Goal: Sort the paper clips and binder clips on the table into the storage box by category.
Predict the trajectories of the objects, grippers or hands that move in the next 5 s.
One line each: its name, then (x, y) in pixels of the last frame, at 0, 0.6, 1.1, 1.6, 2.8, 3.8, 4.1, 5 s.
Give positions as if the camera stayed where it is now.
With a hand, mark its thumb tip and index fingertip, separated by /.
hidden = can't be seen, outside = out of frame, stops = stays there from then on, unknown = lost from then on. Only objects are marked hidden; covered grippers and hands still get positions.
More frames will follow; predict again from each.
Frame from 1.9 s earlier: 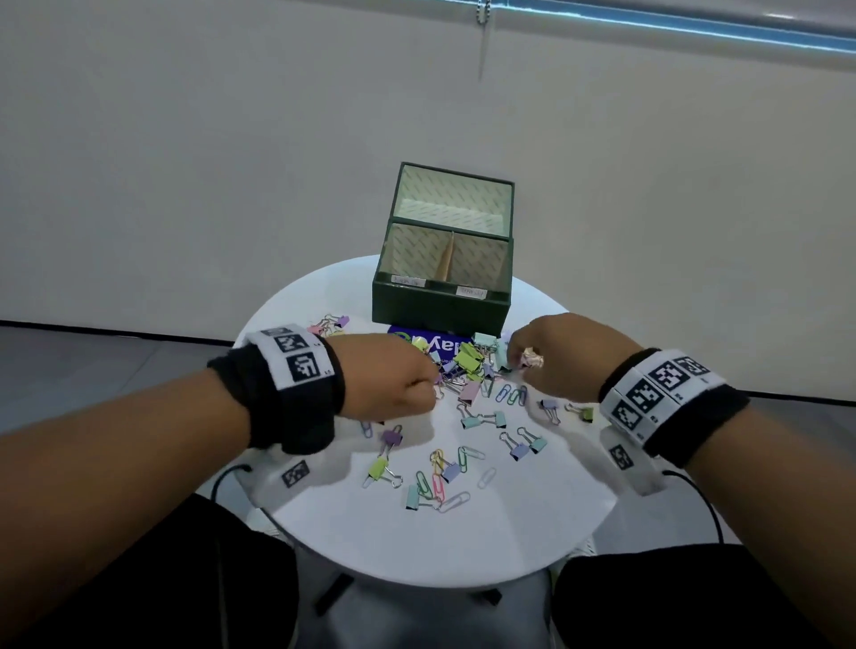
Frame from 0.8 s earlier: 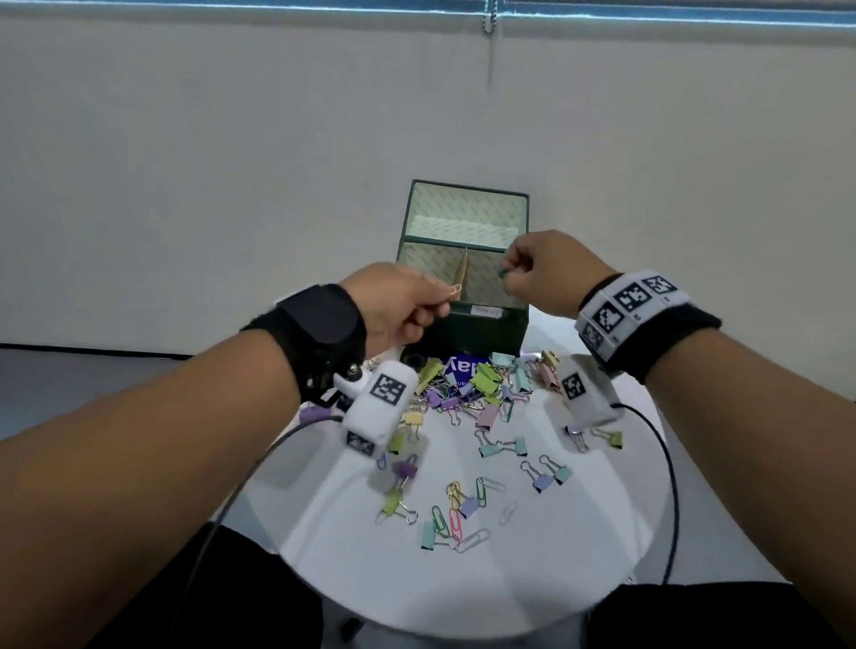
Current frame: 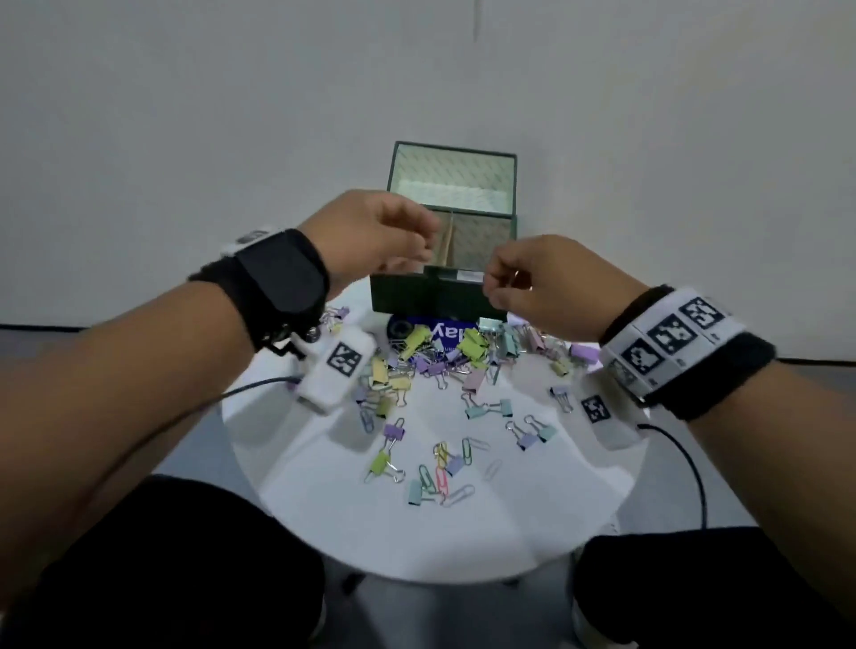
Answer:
periwinkle binder clip: (453, 464) (453, 464) (453, 464) (453, 464) (453, 464) (480, 439) hidden hidden
green paper clip: (467, 451) (467, 451) (464, 474) (480, 456) hidden hidden hidden hidden
left hand: (424, 251)/(437, 234) (364, 421)/(389, 395) (370, 417)/(360, 406) (350, 370)/(338, 369) (373, 389)/(355, 377) (360, 344)/(333, 360) (394, 387)/(400, 386) (398, 321)/(371, 331)
right hand: (494, 293)/(489, 296) (482, 459)/(466, 456) (469, 489)/(471, 477) (493, 435)/(503, 438) (487, 432)/(498, 441) (483, 445)/(492, 437) (417, 499)/(445, 452) (450, 470)/(463, 464)

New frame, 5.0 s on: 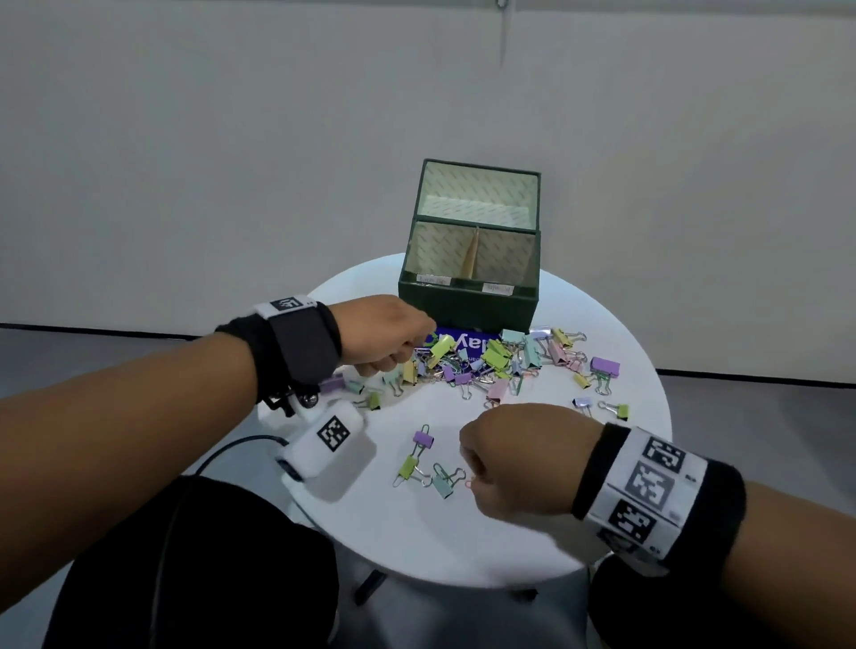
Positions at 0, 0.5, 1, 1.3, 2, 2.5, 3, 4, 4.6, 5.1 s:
left hand: (427, 329)/(404, 338) (493, 240)/(503, 229) (394, 291)/(406, 296) (383, 342)/(399, 326) (442, 360)/(423, 348) (427, 362)/(438, 352) (431, 363)/(426, 364) (458, 366)/(445, 361) (456, 322)/(449, 327) (509, 240)/(503, 244)
right hand: (477, 475)/(489, 469) (492, 485)/(509, 489) (500, 267)/(511, 276) (497, 263)/(482, 263) (461, 350)/(447, 349) (463, 360)/(450, 364) (524, 265)/(534, 265) (537, 310)/(538, 313) (533, 228)/(532, 234) (620, 364)/(600, 369)

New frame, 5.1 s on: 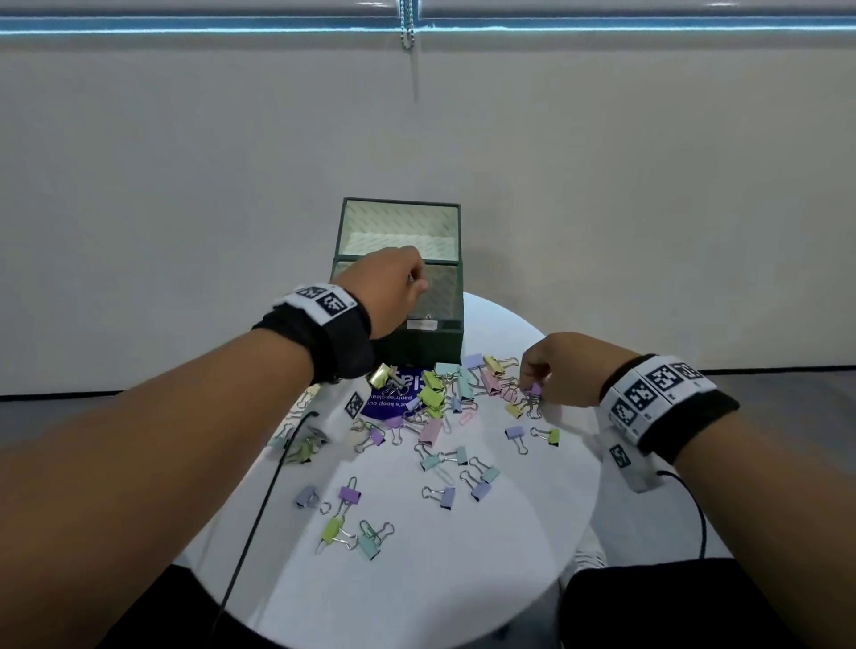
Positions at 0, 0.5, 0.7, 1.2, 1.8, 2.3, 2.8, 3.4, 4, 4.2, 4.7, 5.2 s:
left hand: (425, 277)/(421, 280) (479, 392)/(456, 399) (470, 402)/(454, 401) (428, 387)/(431, 398) (381, 422)/(367, 428) (394, 422)/(379, 418) (369, 450)/(369, 452) (317, 440)/(329, 457) (322, 454)/(321, 437) (344, 467)/(362, 451) (356, 422)/(340, 436) (353, 469)/(343, 471)
right hand: (548, 388)/(530, 396) (541, 397)/(530, 402) (530, 380)/(527, 387) (481, 407)/(478, 421) (478, 411)/(466, 413) (476, 427)/(480, 429) (457, 354)/(447, 358) (460, 415)/(454, 415) (495, 441)/(489, 433) (464, 414)/(488, 419) (467, 374)/(471, 381) (445, 464)/(459, 467)

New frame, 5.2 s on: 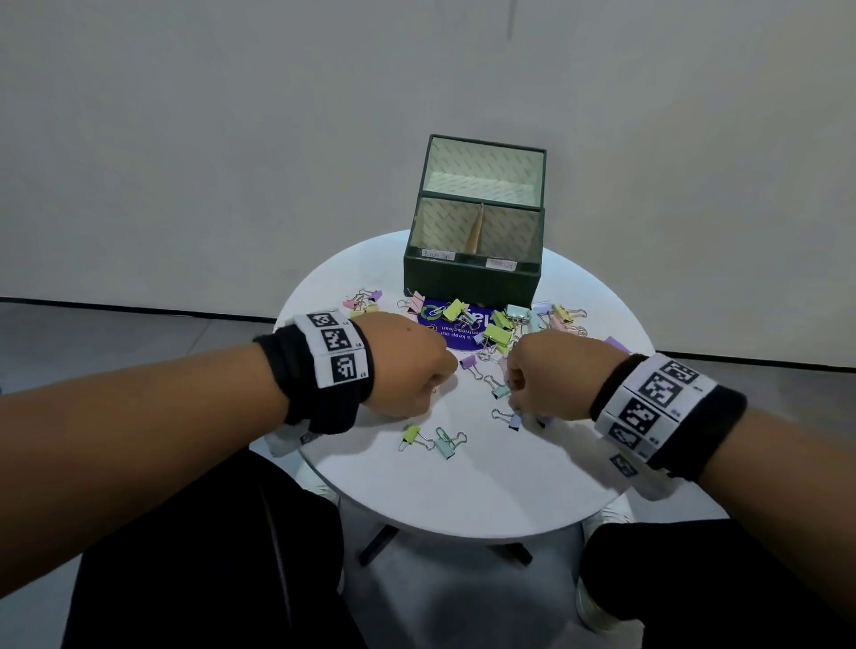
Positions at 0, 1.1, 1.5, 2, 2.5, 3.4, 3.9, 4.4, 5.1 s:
left hand: (431, 384)/(422, 384) (443, 393)/(439, 396) (477, 233)/(473, 242) (426, 235)/(446, 236) (381, 295)/(382, 306) (382, 313)/(394, 305) (387, 318)/(397, 319) (355, 317)/(364, 329) (371, 349)/(367, 340)
right hand: (513, 392)/(525, 397) (534, 224)/(515, 223) (536, 218)/(508, 212) (513, 279)/(494, 283) (431, 322)/(437, 312) (448, 299)/(431, 296) (418, 332)/(427, 324) (425, 330)/(414, 330) (449, 274)/(424, 269)

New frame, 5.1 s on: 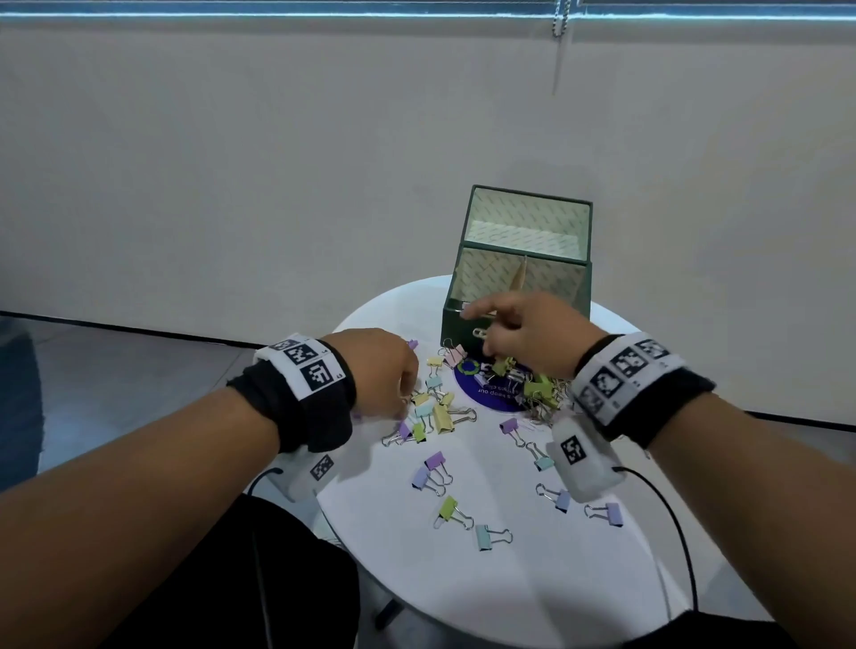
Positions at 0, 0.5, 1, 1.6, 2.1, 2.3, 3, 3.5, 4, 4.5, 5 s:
large purple binder clip: (676, 418) (676, 418) (678, 418) (679, 418) hidden hidden hidden (493, 290) hidden hidden hidden
left hand: (408, 407)/(403, 397) (411, 411)/(406, 417) (534, 284)/(536, 293) (376, 414)/(369, 396) (359, 371)/(360, 373) (362, 351)/(369, 374) (428, 346)/(409, 338) (487, 265)/(487, 238) (399, 363)/(387, 350) (392, 363)/(386, 360) (413, 372)/(405, 364)
right hand: (493, 333)/(467, 327) (667, 314)/(642, 330) (580, 288)/(559, 264) (684, 436)/(663, 417) (718, 403)/(701, 396) (673, 429)/(663, 411) (623, 362)/(618, 355) (498, 281)/(499, 248) (676, 429)/(686, 426) (693, 454)/(661, 443) (640, 433)/(662, 438)

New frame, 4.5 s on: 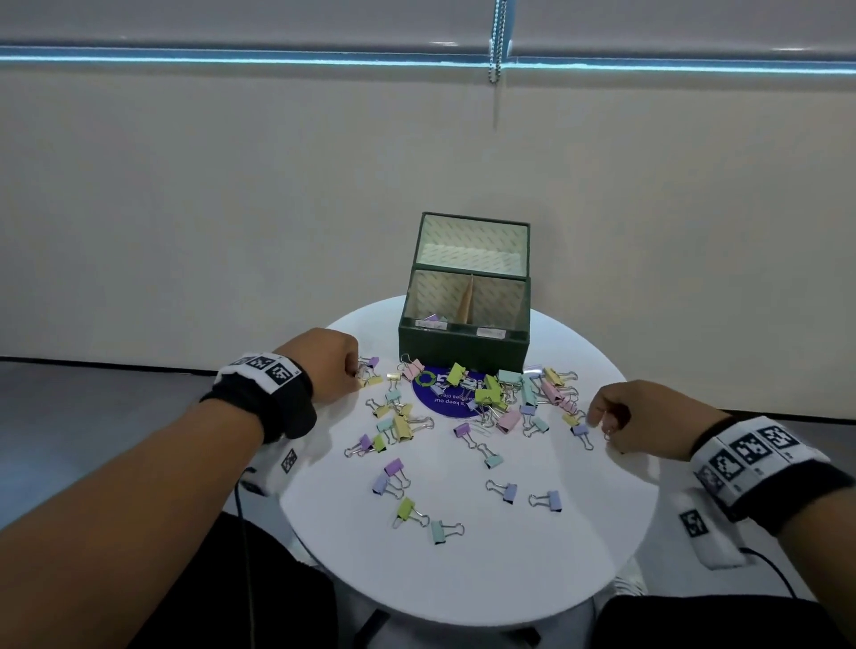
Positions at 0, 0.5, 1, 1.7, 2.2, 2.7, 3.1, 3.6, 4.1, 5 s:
light violet binder clip: hidden hidden hidden (529, 368) (534, 373) (538, 377) (538, 376) (505, 331) (468, 280) hidden
left hand: (355, 378)/(350, 375) (375, 384)/(367, 377) (369, 364)/(361, 361) (379, 368)/(374, 366) (438, 296)/(438, 285) (369, 362)/(376, 370) (378, 340)/(383, 334) (383, 381)/(386, 372) (393, 358)/(385, 352) (403, 308)/(406, 310)
right hand: (623, 441)/(595, 433) (577, 425)/(596, 428) (519, 338)/(511, 338) (559, 328)/(555, 330) (572, 370)/(560, 363) (551, 379)/(552, 374) (551, 376)/(537, 361) (540, 376)/(558, 373) (467, 281)/(463, 262) (593, 384)/(548, 371)

